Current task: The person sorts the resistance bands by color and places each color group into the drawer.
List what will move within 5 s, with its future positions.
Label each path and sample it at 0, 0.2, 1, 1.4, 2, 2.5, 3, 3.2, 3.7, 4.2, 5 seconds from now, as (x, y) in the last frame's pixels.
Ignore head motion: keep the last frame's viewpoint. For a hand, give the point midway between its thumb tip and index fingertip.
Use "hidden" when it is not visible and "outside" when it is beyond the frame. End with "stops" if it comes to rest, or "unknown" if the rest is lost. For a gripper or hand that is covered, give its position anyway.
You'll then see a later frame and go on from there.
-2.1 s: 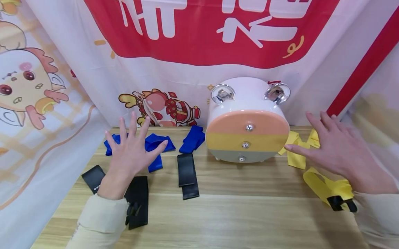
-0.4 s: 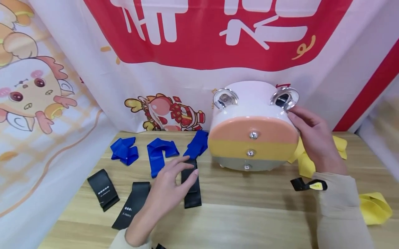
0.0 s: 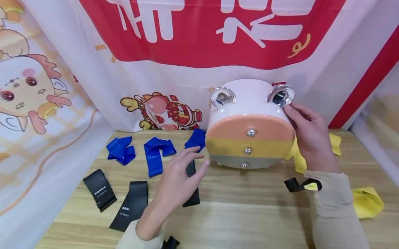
peach top drawer: (251, 129) (251, 129) (251, 129) (251, 128) (251, 130) (252, 133) (252, 135) (252, 136) (251, 136) (250, 136) (251, 140)
left hand: (205, 158) (217, 150) (251, 134) (251, 132) (251, 135) (254, 143) (253, 145) (253, 147) (252, 148) (250, 149) (252, 157)

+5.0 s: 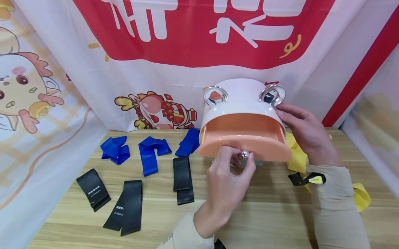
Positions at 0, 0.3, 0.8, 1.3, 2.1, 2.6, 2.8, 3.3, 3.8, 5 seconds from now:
black resistance band: (183, 180) (183, 180) (183, 180) (183, 180) (183, 180) (183, 180) (183, 180) (182, 180) (182, 181) (174, 146)
left hand: (244, 155) (245, 161) (245, 167) (246, 170) (239, 176) (181, 156) (180, 158) (179, 160) (178, 164) (164, 135)

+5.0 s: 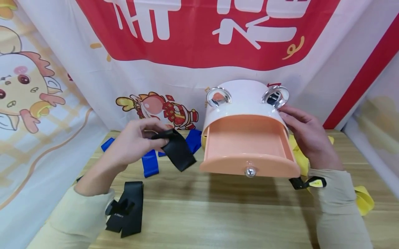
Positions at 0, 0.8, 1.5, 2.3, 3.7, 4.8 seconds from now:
black resistance band: (177, 147) (194, 113) (248, 110) (256, 133) (248, 144) (246, 144)
left hand: (166, 136) (177, 100) (229, 97) (241, 120) (223, 132) (207, 121)

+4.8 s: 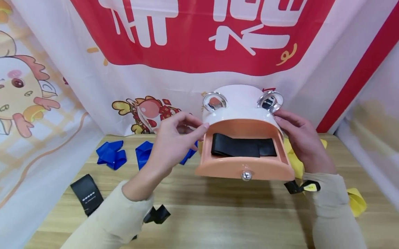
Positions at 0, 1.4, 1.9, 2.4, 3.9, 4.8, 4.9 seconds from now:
black resistance band: (134, 237) (134, 237) (134, 237) (119, 216) (121, 212) (128, 194) (132, 196)
left hand: (204, 125) (134, 157) (129, 182) (130, 184) (119, 188) (117, 175) (120, 175)

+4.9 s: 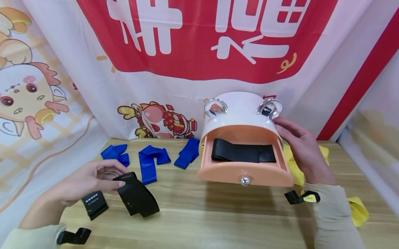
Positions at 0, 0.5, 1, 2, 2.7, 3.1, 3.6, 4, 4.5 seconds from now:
black resistance band: (137, 194) (144, 188) (145, 182) (150, 169) (204, 117) (252, 126) (254, 141) (248, 147) (245, 149)
left hand: (124, 177) (130, 173) (130, 167) (135, 154) (186, 99) (237, 109) (237, 127) (228, 134) (222, 140)

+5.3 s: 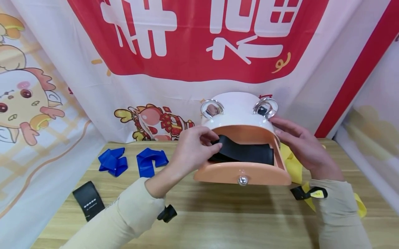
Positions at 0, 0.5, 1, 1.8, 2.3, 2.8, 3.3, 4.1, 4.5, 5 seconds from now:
left hand: (217, 142) (217, 141) (207, 136) (126, 152) (92, 168) (84, 175) (81, 176) (82, 192) (79, 194) (74, 191)

